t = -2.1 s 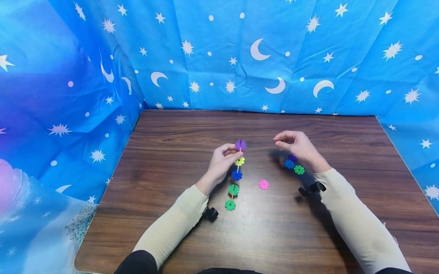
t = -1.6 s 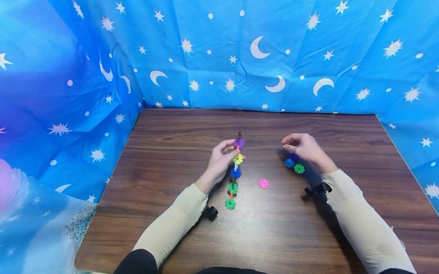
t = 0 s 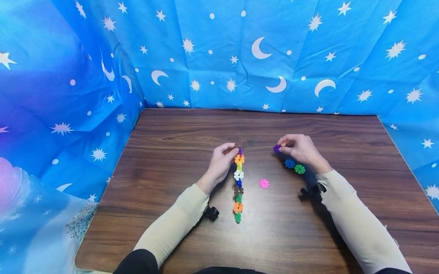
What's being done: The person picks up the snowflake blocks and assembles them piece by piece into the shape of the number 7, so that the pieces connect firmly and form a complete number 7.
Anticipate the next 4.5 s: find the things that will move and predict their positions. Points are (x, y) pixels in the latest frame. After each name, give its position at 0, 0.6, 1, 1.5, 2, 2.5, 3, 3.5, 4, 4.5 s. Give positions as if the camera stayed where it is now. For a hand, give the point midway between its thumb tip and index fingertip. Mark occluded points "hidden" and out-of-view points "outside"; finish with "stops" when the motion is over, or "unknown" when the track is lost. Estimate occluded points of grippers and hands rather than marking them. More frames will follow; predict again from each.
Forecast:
purple snowflake block: (277, 148) (264, 145) (257, 146) (252, 147) stops
right hand: (282, 147) (269, 145) (263, 145) (258, 147) (256, 148) (256, 149) (254, 148) (255, 148) (255, 149) (264, 148)

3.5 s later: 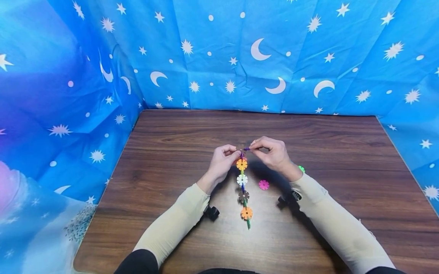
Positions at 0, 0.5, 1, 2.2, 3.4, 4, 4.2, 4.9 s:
light blue snowflake block: hidden hidden hidden hidden (283, 163) (268, 157) (265, 154) (259, 153)
right hand: (255, 149) (254, 150) (263, 148) (285, 160) (286, 160) (273, 154) (270, 151) (263, 149)

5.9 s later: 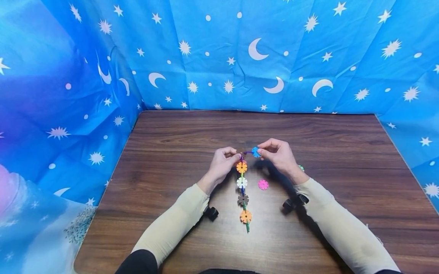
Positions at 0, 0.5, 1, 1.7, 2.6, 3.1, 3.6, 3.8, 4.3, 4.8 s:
green snowflake block: (302, 168) (302, 168) (302, 168) (302, 168) (302, 168) (298, 169) (298, 168) (295, 166) (285, 161) (274, 157)
right hand: (261, 149) (261, 149) (261, 150) (267, 150) (291, 162) (296, 168) (298, 168) (296, 165) (287, 160) (277, 156)

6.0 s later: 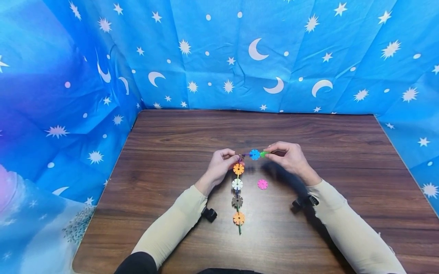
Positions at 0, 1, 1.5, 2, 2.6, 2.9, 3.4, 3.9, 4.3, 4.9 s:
right hand: (268, 154) (267, 155) (266, 153) (267, 155) (267, 155) (268, 159) (264, 177) (263, 183) (264, 182) (266, 179)

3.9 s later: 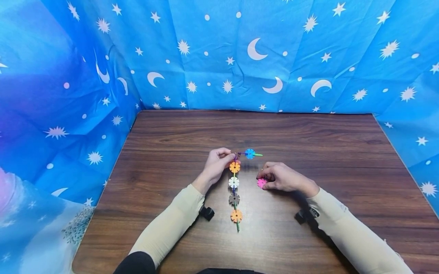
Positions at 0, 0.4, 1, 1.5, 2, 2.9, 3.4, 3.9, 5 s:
pink snowflake block: (261, 183) (262, 181) (263, 181) (266, 170) (268, 162) (266, 156) stops
right hand: (262, 183) (264, 182) (265, 179) (269, 167) (271, 159) (270, 153) stops

